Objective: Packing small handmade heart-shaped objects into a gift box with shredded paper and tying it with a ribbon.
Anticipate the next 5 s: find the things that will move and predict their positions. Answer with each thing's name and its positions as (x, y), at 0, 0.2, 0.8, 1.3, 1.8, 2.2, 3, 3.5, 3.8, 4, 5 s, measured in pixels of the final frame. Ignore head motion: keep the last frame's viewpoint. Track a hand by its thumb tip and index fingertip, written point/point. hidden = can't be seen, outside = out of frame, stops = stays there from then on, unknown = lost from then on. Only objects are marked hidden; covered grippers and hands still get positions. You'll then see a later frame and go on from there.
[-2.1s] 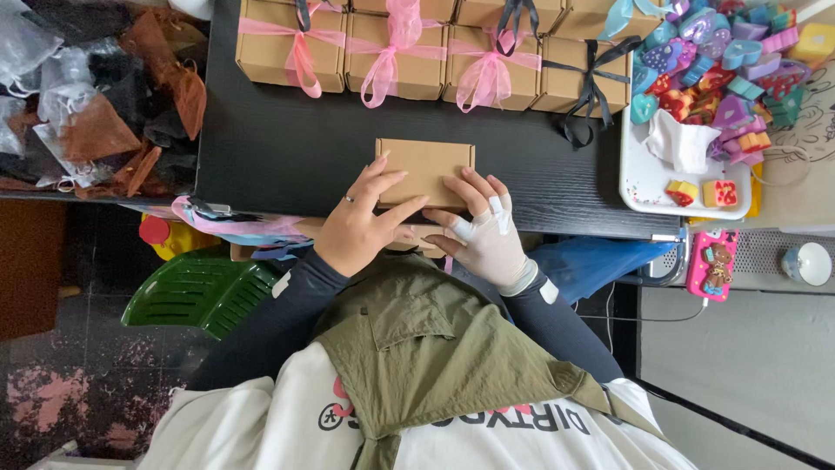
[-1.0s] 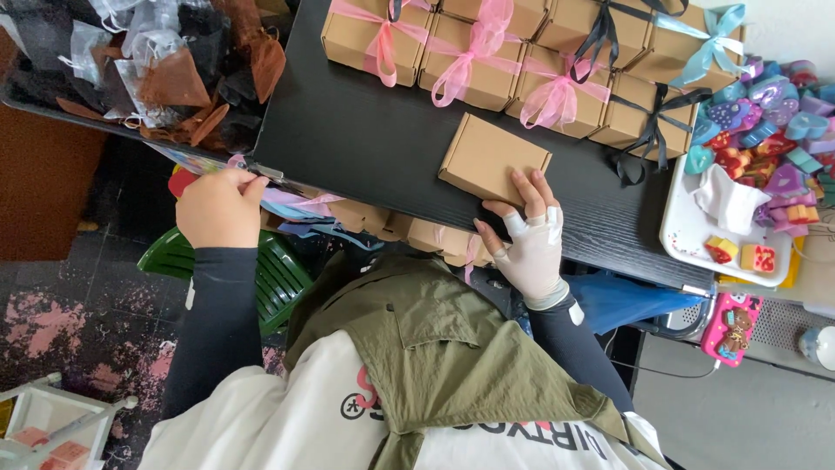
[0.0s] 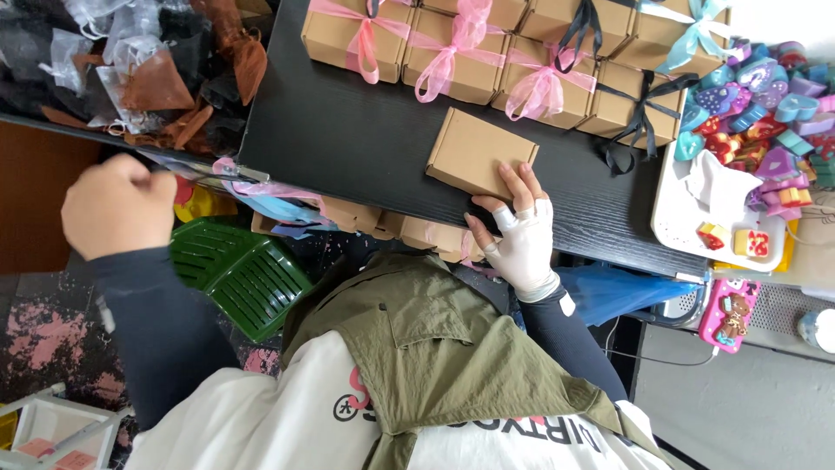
small brown cardboard gift box: (481, 154) (482, 156) (489, 159) (489, 159) (489, 159) (489, 159) (489, 159) (489, 159) (489, 159) (496, 154) (440, 197)
black ribbon: (196, 174) (253, 190) (461, 251) (522, 223) (467, 224) (455, 242) (476, 221) (496, 216) (438, 231) (411, 247) (445, 255)
left hand: (161, 181)/(153, 187) (262, 251)/(259, 244) (442, 237)/(434, 239) (395, 215)/(404, 197) (363, 193)/(378, 171) (438, 235)/(461, 207) (388, 187)/(425, 151) (407, 228)/(446, 213) (391, 234)/(417, 230) (392, 229)/(414, 226) (396, 174)/(439, 174)
right hand: (470, 220)/(478, 202) (471, 228)/(481, 207) (461, 276)/(458, 271) (727, 255)/(683, 262) (593, 235)/(605, 213) (475, 258)/(442, 240) (543, 234)/(556, 251) (558, 224)/(559, 187) (512, 230)/(528, 184) (499, 207)/(536, 141) (573, 237)/(500, 199)

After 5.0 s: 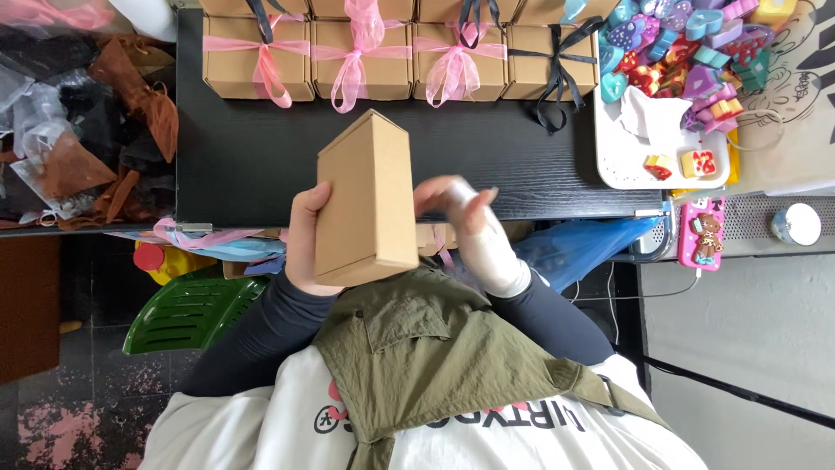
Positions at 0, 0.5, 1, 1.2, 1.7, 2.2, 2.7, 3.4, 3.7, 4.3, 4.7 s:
small brown cardboard gift box: (365, 200) (347, 216) (332, 230) (327, 220) (377, 187) (390, 171) (390, 171) (385, 181) (371, 183) (379, 179) (409, 173)
black ribbon: (391, 254) (409, 254) (400, 244) (412, 225) (446, 194) (459, 184) (458, 175) (458, 163) (470, 162) (483, 179) (427, 197)
left hand: (325, 187)/(370, 175) (324, 186)/(370, 192) (299, 193)/(354, 186) (291, 192)/(342, 176) (364, 167)/(317, 120) (347, 166)/(318, 99) (448, 210)/(468, 107) (407, 246)/(433, 130) (383, 242)/(430, 157) (409, 245)/(429, 156) (466, 194)/(461, 142)
right hand: (500, 207)/(431, 185) (415, 235)/(399, 264) (420, 249)/(419, 267) (455, 235)/(458, 242) (489, 187)/(486, 197) (498, 177)/(512, 184) (414, 211)/(396, 178) (505, 131)/(478, 124) (543, 123)/(516, 124) (588, 173)/(588, 98) (370, 288)/(335, 281)

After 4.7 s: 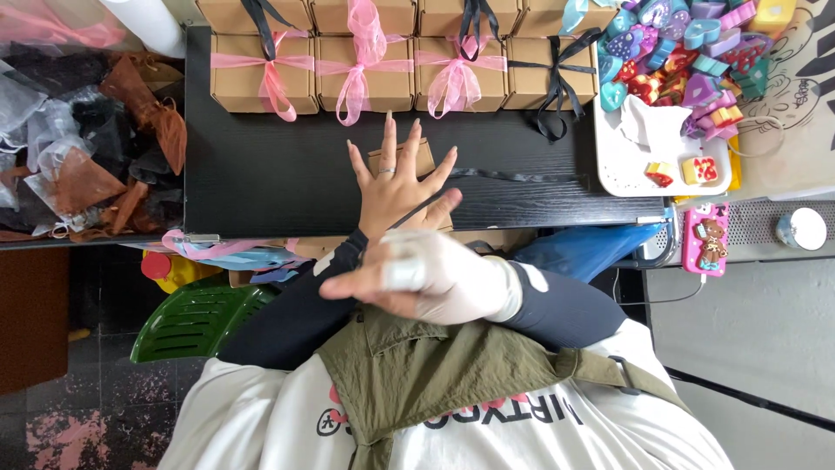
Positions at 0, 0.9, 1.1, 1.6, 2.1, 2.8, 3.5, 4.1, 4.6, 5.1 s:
small brown cardboard gift box: (407, 183) (413, 191) (411, 191) (443, 194) (442, 196) (440, 204) (445, 215) (464, 221) (471, 221) (461, 218)
black ribbon: (424, 206) (419, 226) (423, 223) (428, 212) (433, 204) (433, 205) (445, 219) (465, 228) (473, 229) (462, 226)
left hand: (463, 202)/(457, 151) (433, 176)/(419, 125) (433, 175)/(420, 124) (411, 193)/(427, 142) (417, 190)/(426, 168) (413, 186)/(416, 174) (364, 208)/(377, 202) (361, 262)/(381, 246) (379, 243)/(385, 226) (370, 222)/(385, 216)
right hand: (368, 298)/(333, 292) (428, 157)/(426, 123) (440, 156)/(435, 124) (465, 136)/(459, 119) (455, 198)/(472, 193) (475, 223)/(465, 239) (492, 226)/(496, 254) (515, 227)/(529, 253) (525, 229)/(542, 257) (513, 228)/(529, 258)

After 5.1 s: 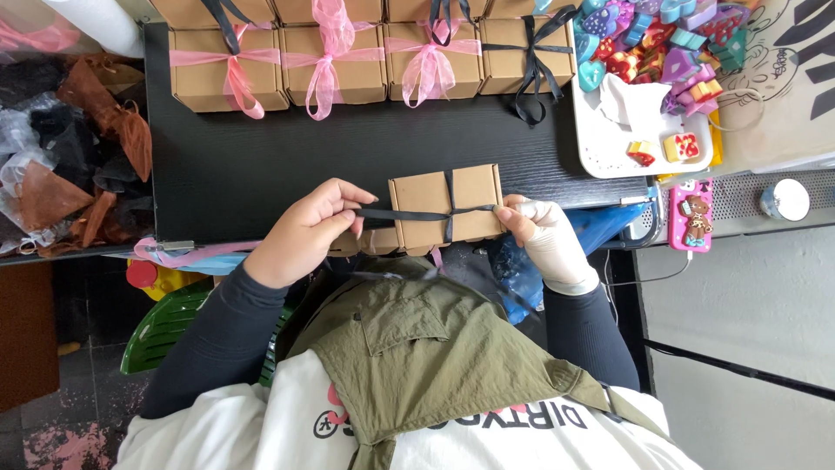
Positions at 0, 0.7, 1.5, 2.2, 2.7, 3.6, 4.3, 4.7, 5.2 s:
small brown cardboard gift box: (447, 206) (432, 211) (453, 218) (489, 155) (497, 155) (434, 199) (400, 185) stops
black ribbon: (449, 214) (436, 218) (462, 220) (465, 156) (470, 154) (452, 208) (401, 196) (397, 181) (401, 175)
left hand: (355, 215)/(369, 207) (365, 223)/(385, 213) (382, 240)/(381, 262) (414, 230)/(416, 250) (396, 221)/(408, 222) (405, 232)/(413, 217) (379, 194)/(363, 166) (380, 185)/(341, 145) (391, 194)/(366, 174)
right hand: (500, 213)/(519, 243) (486, 216)/(506, 245) (514, 212)/(530, 243) (502, 180)/(482, 203) (509, 192)/(517, 236) (501, 209)/(491, 232) (451, 202)/(467, 211) (440, 170)/(453, 193) (444, 151)/(437, 176)

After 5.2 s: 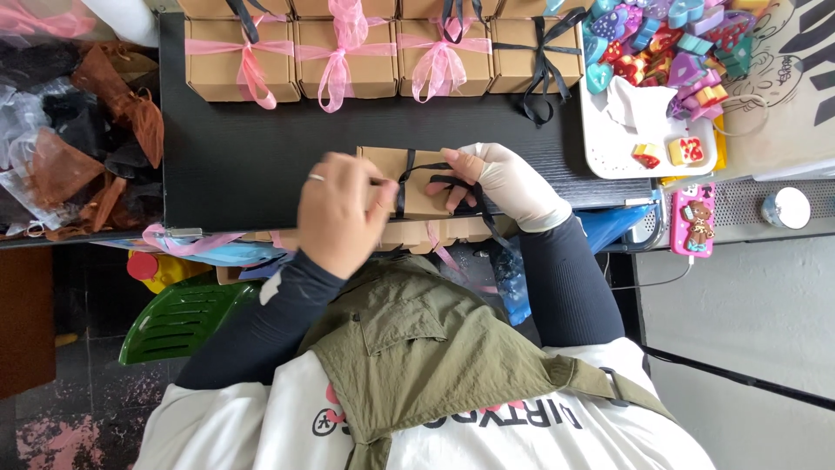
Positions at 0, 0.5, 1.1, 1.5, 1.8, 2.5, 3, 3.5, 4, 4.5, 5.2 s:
left hand: (396, 193)/(372, 173) (451, 233)/(443, 188) (305, 130)/(303, 114) (408, 186)/(399, 169) (411, 187)/(400, 185) (410, 181)/(413, 148) (411, 180)/(414, 142) (438, 189)/(427, 137) (393, 218)/(419, 121) (375, 183)/(354, 192) (365, 207)/(356, 211)
right hand: (451, 152)/(443, 176) (454, 158)/(445, 182) (455, 157)/(442, 188) (457, 165)/(442, 187) (452, 176)/(450, 199) (461, 149)/(484, 134) (414, 209)/(421, 186) (460, 279)/(474, 268) (431, 227)/(439, 225) (420, 165)/(425, 134) (438, 179)/(405, 172)

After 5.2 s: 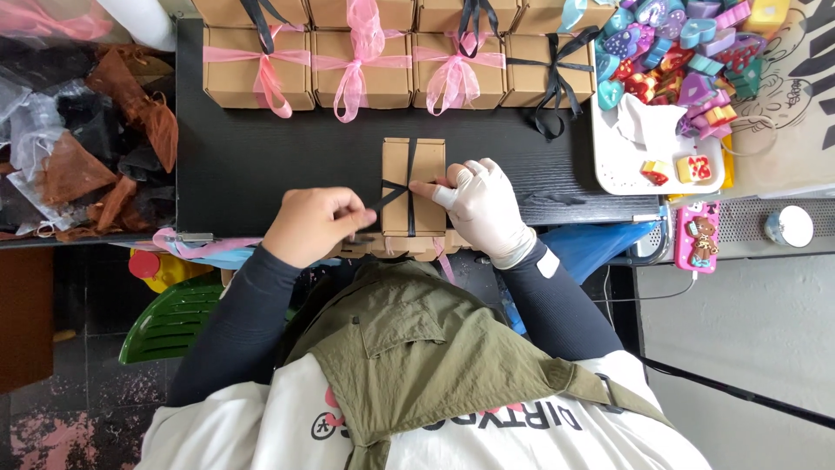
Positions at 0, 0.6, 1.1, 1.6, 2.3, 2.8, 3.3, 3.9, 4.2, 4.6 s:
small brown cardboard gift box: (414, 187) (412, 188) (413, 189) (417, 187) (424, 191) (418, 200) (426, 209) (433, 207) (434, 200) (437, 196)
black ribbon: (407, 188) (411, 204) (411, 192) (412, 191) (426, 203) (415, 204) (424, 211) (432, 205) (432, 201) (428, 207)
left hand: (372, 215)/(363, 219) (404, 231)/(411, 208) (403, 194)/(428, 175) (403, 182)/(393, 182) (421, 193)/(434, 156) (408, 194)/(419, 188) (420, 206)/(425, 201) (411, 204)/(392, 176) (373, 210)/(340, 187) (407, 243)/(405, 226)
right hand: (445, 190)/(413, 182) (445, 195)/(416, 185) (440, 194)/(436, 198) (447, 186)/(442, 182) (440, 172)/(430, 176) (428, 221)/(438, 221) (428, 202)/(444, 201) (457, 196)/(466, 202) (466, 192)/(475, 198) (419, 239)/(444, 185)

